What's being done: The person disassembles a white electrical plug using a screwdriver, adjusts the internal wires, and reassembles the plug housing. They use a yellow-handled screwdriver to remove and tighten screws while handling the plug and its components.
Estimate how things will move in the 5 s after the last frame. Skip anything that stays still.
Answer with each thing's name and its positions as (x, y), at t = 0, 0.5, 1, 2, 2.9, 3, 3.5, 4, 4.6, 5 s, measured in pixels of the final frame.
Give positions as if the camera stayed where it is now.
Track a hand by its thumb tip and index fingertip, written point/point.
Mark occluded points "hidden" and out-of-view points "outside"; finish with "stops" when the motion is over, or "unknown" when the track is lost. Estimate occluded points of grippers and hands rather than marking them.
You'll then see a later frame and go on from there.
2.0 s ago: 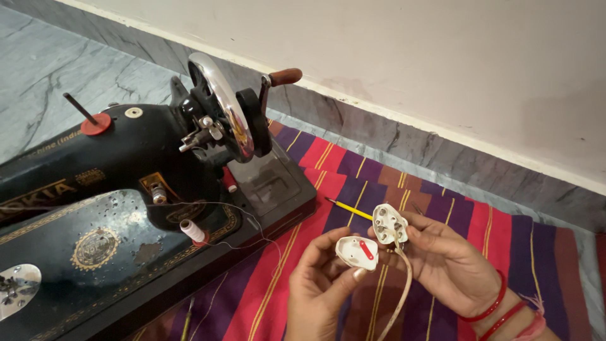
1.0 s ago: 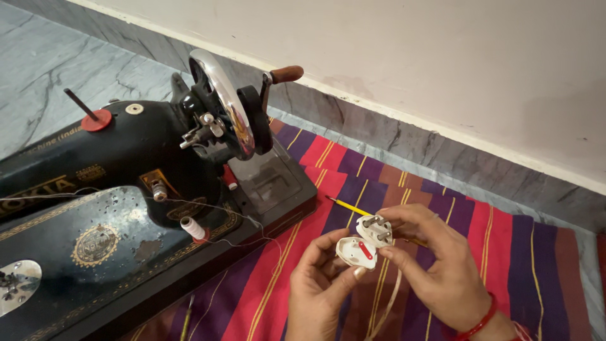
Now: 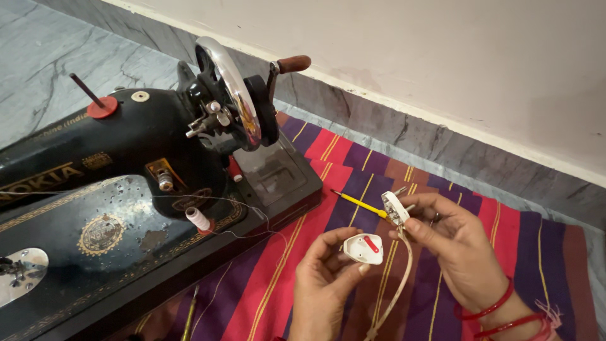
white three-pin plug base with cord: (395, 208) (395, 215) (391, 216) (402, 222) (402, 220) (404, 218) (405, 214) (411, 212) stops
white plug cover: (364, 248) (346, 265) (340, 275) hidden hidden (346, 276) hidden hidden hidden hidden
small red cord clamp: (371, 244) (350, 262) (344, 271) hidden hidden (346, 282) hidden hidden hidden hidden
left hand: (367, 267)/(355, 234) (350, 277)/(340, 254) (322, 275)/(329, 263) (347, 274)/(346, 276) (346, 272)/(344, 267) (332, 262)/(333, 259) (346, 274)/(343, 276) (346, 275)/(343, 272) (342, 274)/(347, 272) (341, 274)/(345, 273)
right hand: (409, 220)/(398, 203) (416, 219)/(394, 214) (411, 221)/(393, 212) (429, 220)/(396, 221) (429, 219)/(395, 218) (431, 218)/(398, 217) (433, 214)/(404, 217) (439, 213)/(408, 214) stops

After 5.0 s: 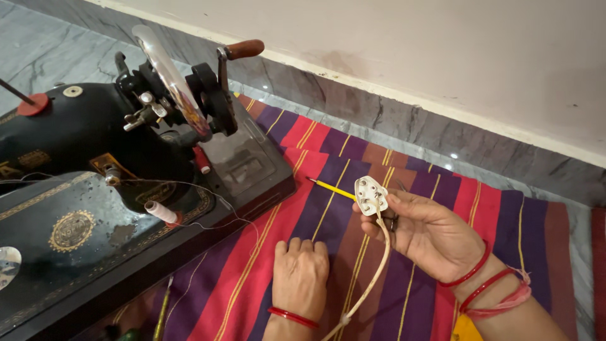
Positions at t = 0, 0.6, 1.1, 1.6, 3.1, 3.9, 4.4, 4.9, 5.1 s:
white three-pin plug base with cord: (370, 195) (368, 195) (371, 196) (369, 197) (358, 214) (355, 214) (358, 208) stops
small red cord clamp: hidden hidden hidden hidden (343, 210) (349, 211) (359, 219) stops
left hand: (313, 261)/(317, 260) (316, 262)/(315, 263) (318, 261)/(318, 260) (322, 267)/(321, 268) (334, 219)/(330, 209) (339, 216)/(331, 212) (350, 225)/(340, 218) (352, 225)/(335, 222) (349, 224)/(335, 221)
right hand: (396, 194)/(370, 196) (394, 193)/(367, 197) (396, 193)/(371, 196) (395, 195)/(367, 200) (379, 212)/(349, 212) (378, 211)/(346, 212) (383, 207)/(354, 209) (380, 208)/(355, 212) (378, 208)/(354, 212)

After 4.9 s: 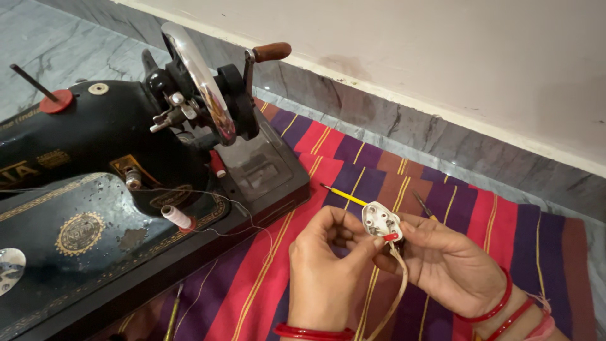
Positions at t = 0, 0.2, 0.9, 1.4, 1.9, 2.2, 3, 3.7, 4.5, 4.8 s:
white three-pin plug base with cord: (382, 222) (381, 222) (378, 222) (376, 221) (370, 225) (369, 224) (371, 223) (364, 229) stops
left hand: (380, 239)/(362, 235) (377, 238)/(361, 235) (371, 235)/(358, 230) (367, 233)/(361, 232) (365, 242)/(361, 235) (366, 241)/(365, 233) (368, 244)/(368, 235) (368, 245)/(371, 249) (364, 243)/(367, 241) (364, 243)/(366, 238)
right hand: (408, 222)/(381, 224) (407, 222)/(379, 225) (400, 226)/(370, 222) (399, 226)/(371, 221) (386, 236)/(371, 226) (384, 239)/(373, 224) (386, 240)/(376, 221) (380, 249)/(383, 231) (386, 237)/(380, 222) (385, 239)/(379, 221)

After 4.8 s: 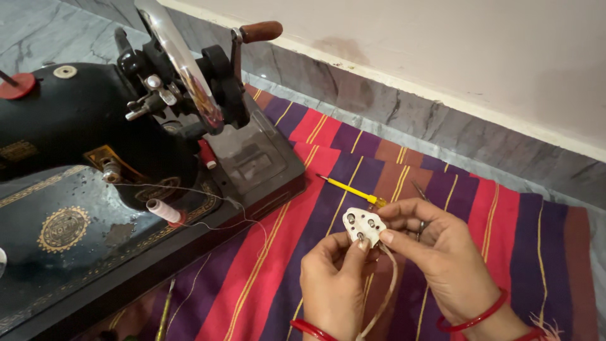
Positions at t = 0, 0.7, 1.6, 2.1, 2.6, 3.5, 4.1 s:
white three-pin plug base with cord: (364, 226) (325, 208) (295, 278) (293, 264) (304, 264) (289, 256) (286, 256)
yellow-handled screwdriver with yellow shaft: (371, 198) (371, 198) (371, 198) (371, 198) (398, 262) outside hidden
left hand: (362, 239)/(365, 233) (325, 222)/(331, 220) (296, 305)/(302, 304) (295, 279)/(297, 279) (304, 280)/(303, 279) (291, 272)/(293, 271) (288, 274)/(292, 270)
right hand: (385, 235)/(378, 215) (387, 253)/(386, 246) (454, 219)/(460, 211) (445, 225)/(446, 210) (411, 227)/(415, 217) (440, 237)/(430, 246) outside/(488, 321)

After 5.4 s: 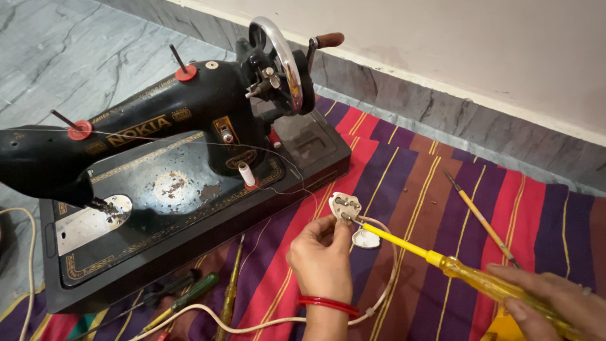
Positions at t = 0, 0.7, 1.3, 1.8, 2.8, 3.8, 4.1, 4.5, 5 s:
white three-pin plug base with cord: (345, 207) (349, 214) (337, 225) (338, 232) (339, 236) (344, 237) (343, 234) (337, 221) (357, 215)
yellow-handled screwdriver with yellow shaft: (445, 262) (436, 265) (407, 281) (403, 287) (413, 298) (438, 295) (442, 294) (482, 250) (468, 225)
left hand: (342, 219)/(336, 216) (344, 226)/(337, 222) (334, 234)/(328, 235) (336, 238)/(327, 239) (337, 245)/(330, 244) (340, 245)/(334, 243) (340, 243)/(333, 241) (337, 229)/(337, 231) (353, 224)/(359, 225)
right hand: (513, 296)/(501, 268) (484, 295)/(491, 273) (434, 298)/(446, 287) (423, 296)/(419, 301) (397, 323)/(414, 297) (414, 304)/(417, 292) (417, 286)/(410, 294) (461, 261)/(452, 259) (455, 236)/(457, 236)

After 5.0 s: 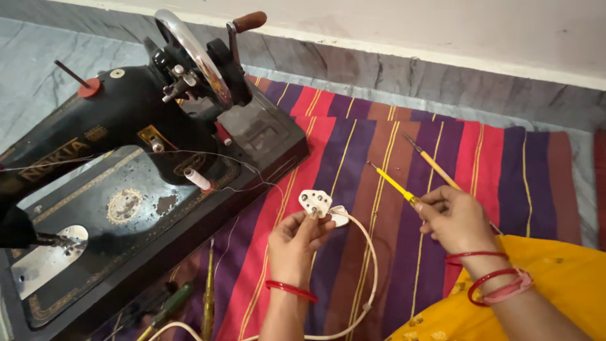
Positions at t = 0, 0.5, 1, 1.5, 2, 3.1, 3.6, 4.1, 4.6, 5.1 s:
white three-pin plug base with cord: (315, 203) (353, 206) (388, 246) (400, 254) (402, 255) (402, 259) (404, 257) (415, 273) (424, 269) (423, 266)
small red cord clamp: hidden hidden (385, 223) (400, 237) (400, 235) (402, 243) (403, 244) (410, 254) (417, 263) (422, 271)
yellow-handled screwdriver with yellow shaft: (411, 198) (377, 184) stops
left hand: (311, 213)/(319, 213) (345, 219)/(347, 217) (373, 234)/(373, 219) (384, 238)/(384, 232) (381, 246)/(385, 237) (379, 251)/(385, 234) (383, 242)/(383, 233) (397, 272)/(399, 264) (398, 273)/(410, 270) (395, 275)/(407, 263)
right hand: (419, 206)/(421, 205) (375, 228)/(371, 199) (403, 236)/(403, 223) (421, 249)/(420, 235) (428, 247)/(418, 235) (423, 245)/(415, 239) (434, 263)/(419, 244) (440, 269)/(431, 260) (456, 257)/(441, 249) (455, 269)/(432, 252)

